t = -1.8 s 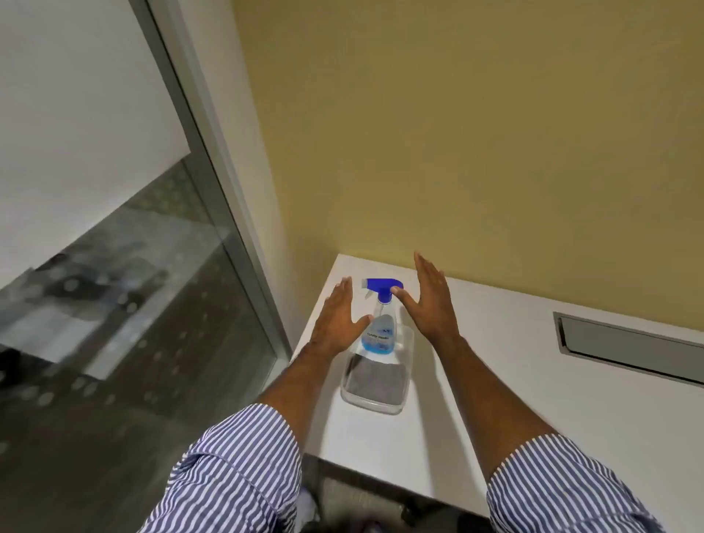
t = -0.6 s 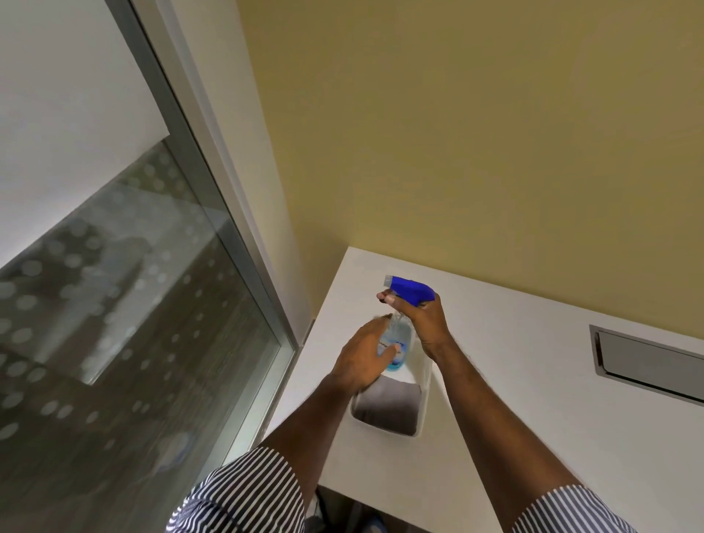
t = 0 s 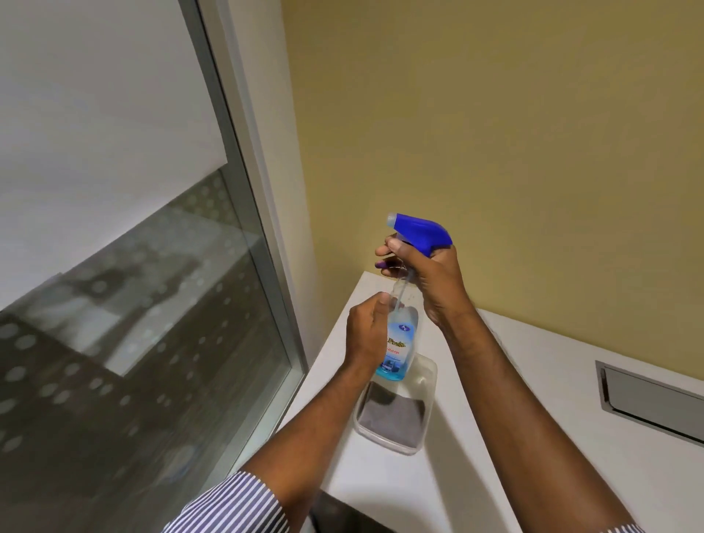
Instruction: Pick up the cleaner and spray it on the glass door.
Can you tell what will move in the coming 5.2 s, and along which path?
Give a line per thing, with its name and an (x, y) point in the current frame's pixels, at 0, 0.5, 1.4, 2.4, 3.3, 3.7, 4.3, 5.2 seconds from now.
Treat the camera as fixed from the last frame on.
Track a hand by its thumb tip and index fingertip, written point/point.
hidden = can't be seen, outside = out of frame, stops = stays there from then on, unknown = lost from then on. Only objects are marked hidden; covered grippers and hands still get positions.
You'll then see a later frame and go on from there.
clear spray bottle with blue nozzle: (404, 306) (332, 320) outside hidden hidden hidden hidden hidden
left hand: (385, 291)/(399, 305) (309, 303)/(322, 305) outside unknown
right hand: (391, 239)/(389, 236) (296, 242)/(291, 240) unknown

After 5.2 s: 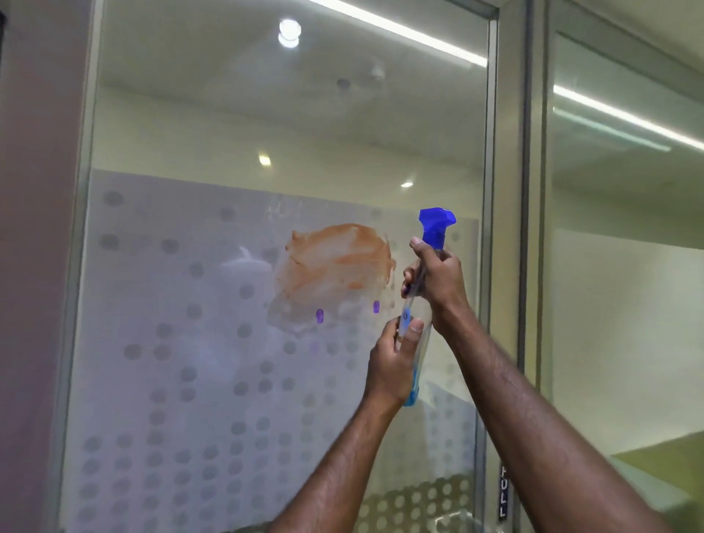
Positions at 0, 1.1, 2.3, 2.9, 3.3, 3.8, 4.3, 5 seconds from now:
clear spray bottle with blue nozzle: (418, 309) (565, 424) outside outside outside outside outside outside
left hand: (419, 317)/(419, 322) (578, 442)/(571, 430) outside outside outside outside outside outside
right hand: (413, 241)/(418, 254) (550, 354)/(550, 358) outside outside outside outside outside outside

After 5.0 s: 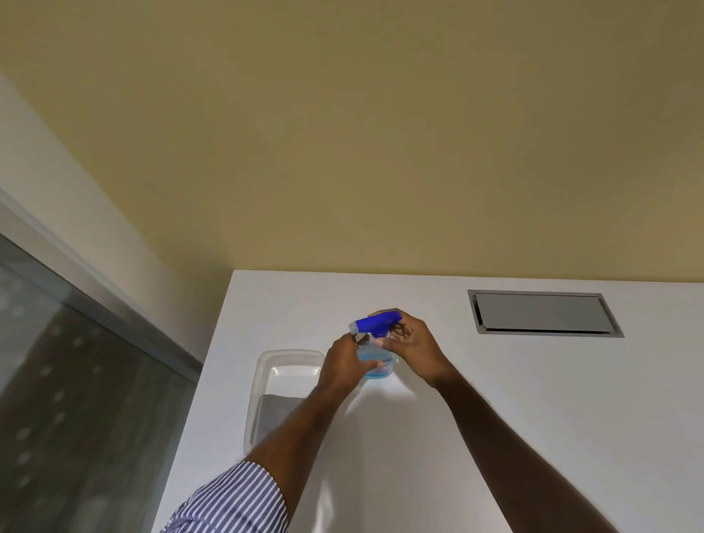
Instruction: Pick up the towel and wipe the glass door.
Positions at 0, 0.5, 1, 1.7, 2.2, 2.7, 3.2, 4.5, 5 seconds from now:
gray folded towel: (277, 418) (277, 418) (277, 418) (277, 418) (277, 418) (277, 418) (282, 429) (283, 407) (286, 401)
left hand: (387, 360)/(367, 338) (385, 359)/(368, 342) (374, 372)/(350, 330) (297, 406)/(272, 360) (268, 423)/(253, 376) (270, 411)/(258, 383) (272, 411)/(261, 380) (264, 410)/(253, 376) (248, 392)/(241, 361)
right hand: (380, 339)/(375, 317) (381, 340)/(377, 323) (401, 349)/(388, 317) (397, 389)/(424, 360) (311, 418)/(338, 381) (268, 412)/(286, 369) (260, 422)/(271, 394) (291, 379)/(280, 377) (302, 366)/(292, 371)

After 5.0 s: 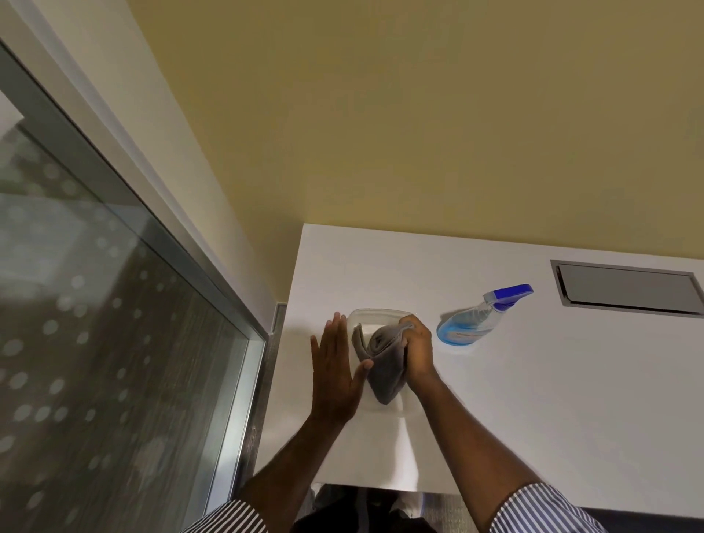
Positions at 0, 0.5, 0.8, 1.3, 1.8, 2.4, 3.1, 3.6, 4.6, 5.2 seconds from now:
gray folded towel: (385, 360) (397, 329) (383, 346) outside hidden hidden hidden hidden hidden hidden
left hand: (367, 350)/(344, 318) (382, 344)/(374, 325) (368, 348)/(366, 322) outside/(270, 488) unknown
right hand: (401, 327)/(394, 332) (416, 330)/(417, 310) (421, 351)/(417, 291) (340, 474)/(304, 472) outside unknown

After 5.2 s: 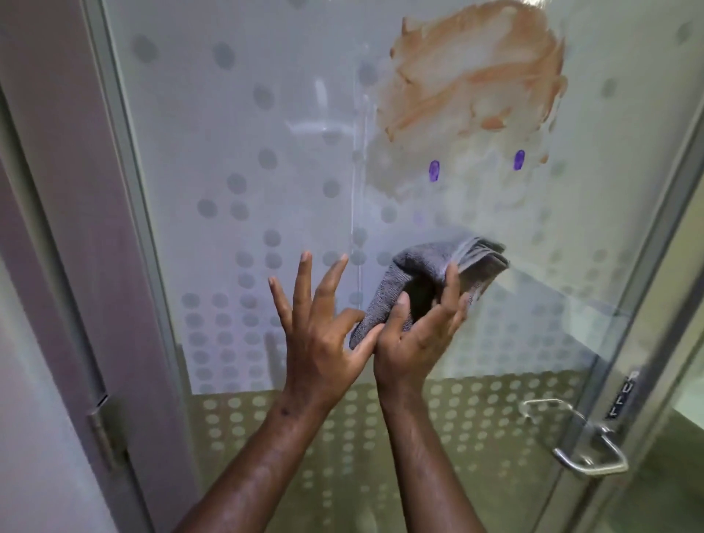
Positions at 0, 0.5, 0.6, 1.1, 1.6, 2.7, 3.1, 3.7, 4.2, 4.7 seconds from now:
gray folded towel: (431, 284) (429, 287) (428, 288) (383, 288) (419, 287) (377, 286) (516, 300) (346, 243) (545, 189) (402, 202)
left hand: (376, 317)/(356, 325) (329, 272)/(310, 218) (312, 241)/(288, 185) (275, 191)/(251, 126) (272, 237)/(253, 182) (266, 266)/(257, 221) (268, 258)/(254, 209) (273, 129)/(244, 58) (270, 125)/(242, 61) (261, 120)/(243, 57)
right hand: (409, 293)/(449, 270) (359, 285)/(433, 253) (368, 286)/(431, 252) (334, 295)/(356, 248) (383, 303)/(407, 253) (350, 305)/(355, 258) (475, 312)/(511, 273) (302, 274)/(301, 212) (508, 207)/(552, 155) (375, 226)/(373, 167)

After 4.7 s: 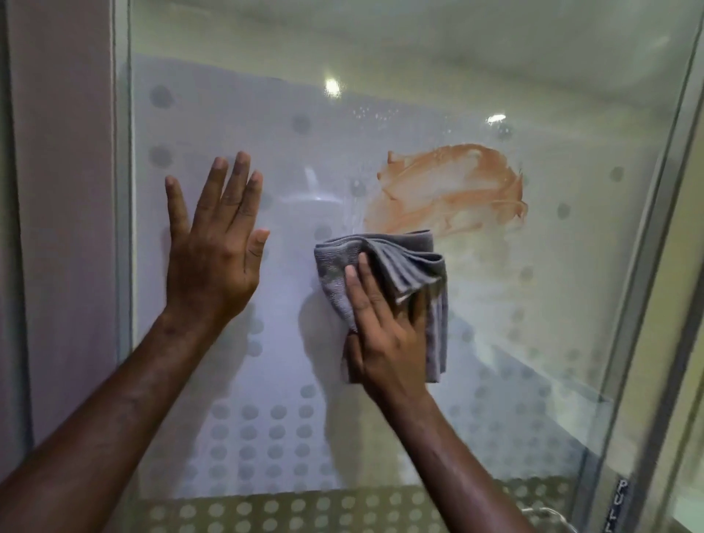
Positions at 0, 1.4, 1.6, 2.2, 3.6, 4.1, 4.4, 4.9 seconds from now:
gray folded towel: (385, 300) (546, 213) (503, 225) (387, 235) (428, 113) (489, 197) (432, 97) (481, 161)
left hand: (258, 222)/(248, 170) (257, 221)/(247, 170) (258, 222)/(248, 171) (259, 222)/(246, 170) (275, 202)/(244, 128) (277, 207)/(247, 131) stops
right hand: (359, 320)/(358, 267) (496, 210)/(569, 175) (444, 223)/(516, 187) (347, 260)/(345, 200) (385, 128)/(378, 58) (459, 211)/(459, 159) (389, 105)/(383, 36) (450, 178)/(450, 119)

